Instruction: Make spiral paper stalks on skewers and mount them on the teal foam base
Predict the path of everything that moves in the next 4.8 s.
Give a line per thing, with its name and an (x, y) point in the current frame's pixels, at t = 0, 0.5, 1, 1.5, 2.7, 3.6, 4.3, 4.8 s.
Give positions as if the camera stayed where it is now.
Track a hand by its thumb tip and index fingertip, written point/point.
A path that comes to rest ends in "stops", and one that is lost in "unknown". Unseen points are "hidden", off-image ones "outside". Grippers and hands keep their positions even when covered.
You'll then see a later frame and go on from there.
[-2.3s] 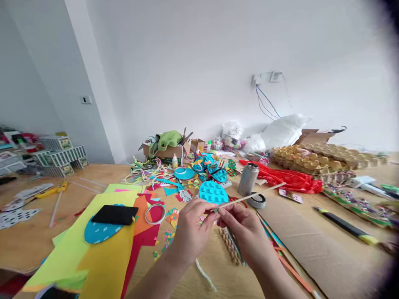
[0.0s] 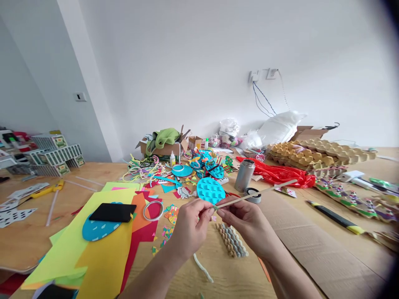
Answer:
left hand: (213, 208)/(217, 214) (215, 211)/(216, 205) (210, 207)/(215, 210) (218, 211)/(214, 220) (218, 213)/(215, 218) (213, 211)/(219, 219) (211, 212)/(217, 217) (219, 214)/(219, 225)

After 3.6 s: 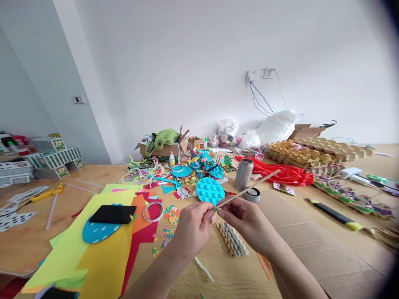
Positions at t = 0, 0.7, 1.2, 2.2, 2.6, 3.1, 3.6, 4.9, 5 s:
left hand: (212, 210)/(218, 219) (210, 212)/(216, 216) (218, 214)/(218, 225) (211, 210)/(214, 212) (216, 211)/(214, 216) (212, 211)/(216, 213) (214, 208)/(216, 218) (218, 210)/(221, 221) (219, 214)/(222, 226)
right hand: (217, 209)/(216, 211) (215, 209)/(214, 213) (219, 213)/(216, 215) (217, 211)/(217, 215) (218, 211)/(217, 215) (216, 211)/(215, 215) (219, 208)/(219, 216) stops

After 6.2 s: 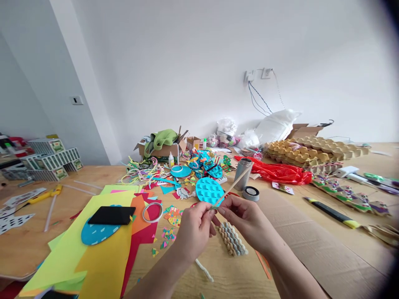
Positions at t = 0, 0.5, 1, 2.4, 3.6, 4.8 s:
green spiral paper strip: (214, 208) (214, 223) (212, 208) stops
left hand: (215, 209)/(219, 219) (220, 217)/(226, 229) (212, 209)/(215, 209) (219, 208)/(218, 213) (214, 205)/(209, 214) (216, 207)/(212, 215)
right hand: (217, 206)/(221, 216) (222, 212)/(222, 221) (217, 206)/(217, 213) (217, 207)/(217, 215) (215, 209)/(214, 215) (214, 205)/(213, 210)

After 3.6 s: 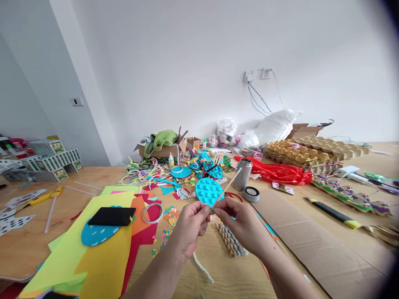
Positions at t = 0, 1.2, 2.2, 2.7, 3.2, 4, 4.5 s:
wooden skewer: (224, 191) (221, 191) (220, 189) (216, 187) (219, 191) (226, 191) (223, 190)
left hand: (214, 206)/(209, 215) (216, 207)/(212, 215) (214, 204)/(211, 211) (212, 203)/(208, 212) (215, 205)/(211, 211) (221, 212)/(217, 215) (217, 207)/(211, 212)

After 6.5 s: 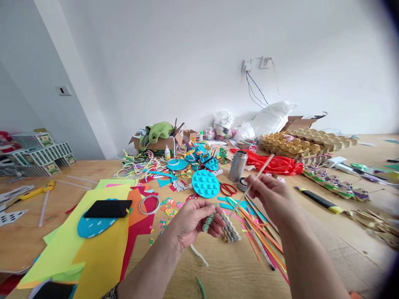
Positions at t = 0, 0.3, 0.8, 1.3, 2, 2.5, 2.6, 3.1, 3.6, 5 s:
wooden skewer: (251, 185) (225, 249) (209, 254) stops
green spiral paper strip: (208, 222) (200, 203) (197, 201) (197, 199) (194, 203) (195, 206) (196, 207) (196, 206) (196, 205) (193, 202)
left hand: (220, 205)/(222, 213) (203, 189)/(204, 193) (196, 184)/(195, 187) (200, 186)/(200, 188) (195, 185)/(196, 188) (198, 187)/(198, 191) stops
right hand: (246, 178)/(246, 185) (216, 246)/(225, 246) (200, 206)/(198, 215) (197, 204)/(200, 213) (193, 211)/(198, 221) (198, 221)/(205, 230) (198, 221)/(207, 231) (198, 220)/(205, 229) (193, 217)/(200, 226) (199, 202)/(197, 216)

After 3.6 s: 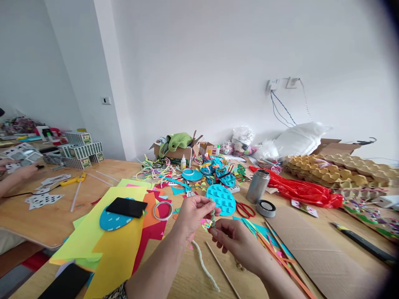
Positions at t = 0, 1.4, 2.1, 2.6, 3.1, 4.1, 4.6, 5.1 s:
green spiral paper strip: (213, 218) (210, 215) (209, 215) (220, 212) (225, 211) (229, 218) (230, 218) (223, 221)
left hand: (219, 202)/(216, 205) (216, 201)/(214, 205) (215, 199)/(212, 202) (221, 205)/(220, 207) (226, 210)/(224, 208) (229, 219)/(225, 221) (230, 222)/(225, 221) (227, 217)/(226, 212)
right hand: (209, 230)/(216, 242) (217, 215)/(213, 231) (209, 222)/(211, 233) (218, 215)/(216, 225) (224, 216)/(223, 216) (228, 219)/(230, 226) (230, 222)/(230, 227) (216, 236)/(227, 240)

